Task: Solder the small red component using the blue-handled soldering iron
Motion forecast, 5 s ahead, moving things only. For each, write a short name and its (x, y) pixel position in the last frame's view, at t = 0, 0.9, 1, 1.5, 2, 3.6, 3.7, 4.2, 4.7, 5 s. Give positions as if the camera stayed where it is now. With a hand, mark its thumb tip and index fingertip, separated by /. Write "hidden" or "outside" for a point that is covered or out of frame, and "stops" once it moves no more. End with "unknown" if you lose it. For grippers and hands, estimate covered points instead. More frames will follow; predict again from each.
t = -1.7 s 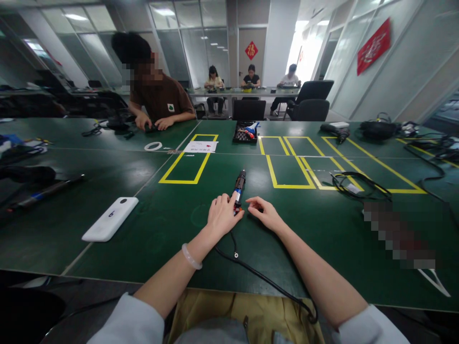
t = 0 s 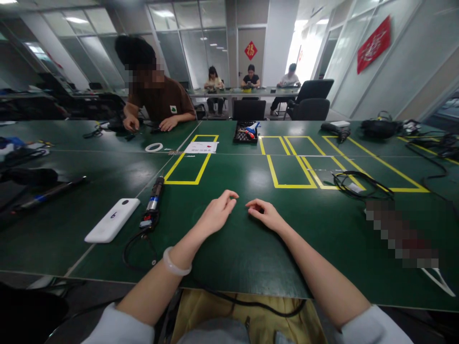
black and blue corded soldering iron: (153, 203) (153, 203) (153, 203) (153, 203) (153, 203) (158, 200) (162, 200) (221, 192) (244, 193) (244, 193)
left hand: (234, 201)/(237, 197) (251, 206)/(248, 207) (251, 207)/(248, 206) (249, 208)/(248, 206) (248, 209)/(249, 208) (167, 219)/(157, 208) (171, 219)/(161, 207) (224, 215)/(220, 194) (247, 218)/(244, 196) (247, 218)/(244, 195)

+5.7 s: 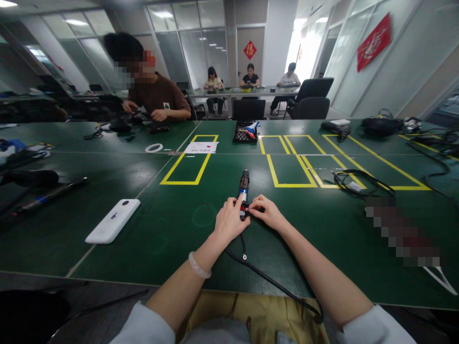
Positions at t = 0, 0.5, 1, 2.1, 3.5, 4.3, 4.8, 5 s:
black and blue corded soldering iron: (244, 193) (242, 191) (184, 200) (149, 205) stops
left hand: (248, 217)/(244, 195) (247, 211)/(241, 193) (188, 217)/(180, 202) (223, 195)/(225, 194) (251, 207)/(249, 205) (250, 210)/(248, 205) (249, 205)/(247, 205) (251, 209)/(247, 207)

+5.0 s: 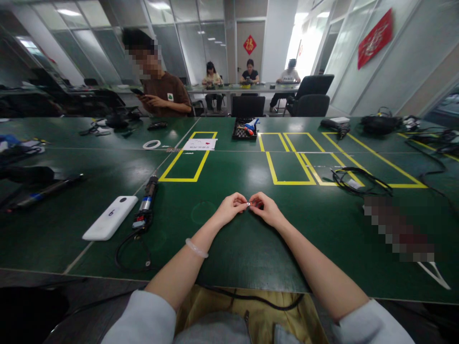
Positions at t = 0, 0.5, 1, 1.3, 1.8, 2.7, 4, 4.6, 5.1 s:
black and blue corded soldering iron: (146, 202) (146, 202) (147, 201) (157, 198) (232, 188) (244, 188) (149, 199) stops
left hand: (250, 206)/(246, 204) (232, 201)/(233, 199) (153, 221)/(141, 210) (167, 217)/(158, 211) (238, 211)/(232, 195) (250, 209)/(243, 192) (154, 216)/(143, 204) (148, 213)/(141, 215) (239, 196)/(243, 191)

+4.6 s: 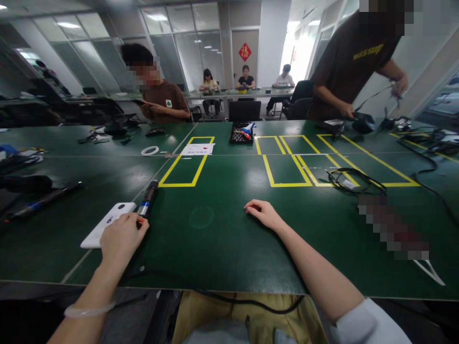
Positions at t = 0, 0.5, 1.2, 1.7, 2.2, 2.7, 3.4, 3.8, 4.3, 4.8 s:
black and blue corded soldering iron: (146, 204) (145, 206) (145, 206) (145, 206) (145, 206) (145, 206) (145, 206) (145, 206) (145, 206) (161, 202)
left hand: (147, 219)/(140, 221) (236, 199)/(240, 195) (243, 202)/(247, 197) (247, 206)/(244, 206) (245, 210)/(246, 203) (247, 208)/(244, 206) (242, 204)/(244, 206) (217, 204)/(218, 200) (148, 225)/(137, 214) (171, 220)/(160, 211)

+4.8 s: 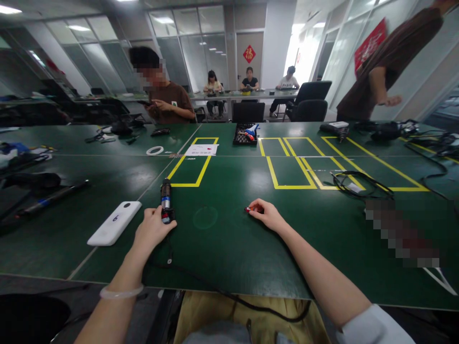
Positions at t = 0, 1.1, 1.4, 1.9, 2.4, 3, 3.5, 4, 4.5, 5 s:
black and blue corded soldering iron: (166, 202) (246, 192) (247, 193) (247, 193) (237, 193) (165, 202) (156, 203) stops
left hand: (175, 219)/(165, 210) (250, 216)/(246, 198) (251, 216)/(246, 197) (253, 214)/(245, 195) (240, 213)/(232, 195) (169, 217)/(158, 205) (159, 221)/(152, 221) (229, 205)/(230, 205) (249, 207)/(254, 201) (251, 209)/(248, 210)

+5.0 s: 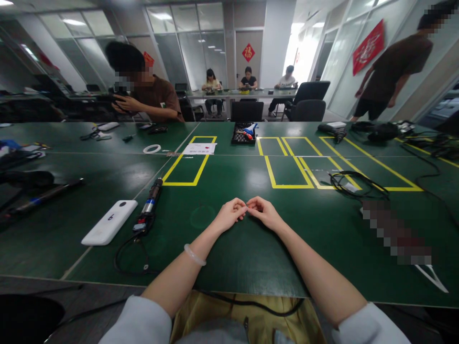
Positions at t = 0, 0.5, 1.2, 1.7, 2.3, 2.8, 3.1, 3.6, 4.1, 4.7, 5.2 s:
black and blue corded soldering iron: (148, 204) (148, 204) (148, 204) (155, 202) (162, 201) (234, 193) (243, 193) (244, 193) (237, 194) (158, 202) (157, 203)
left hand: (248, 209)/(246, 209) (248, 211)/(246, 206) (244, 203)/(246, 205) (160, 215)/(146, 204) (172, 218)/(161, 205) (237, 215)/(234, 197) (247, 216)/(243, 196) (251, 214)/(244, 195) (240, 212)/(235, 194) (162, 217)/(153, 205) unknown

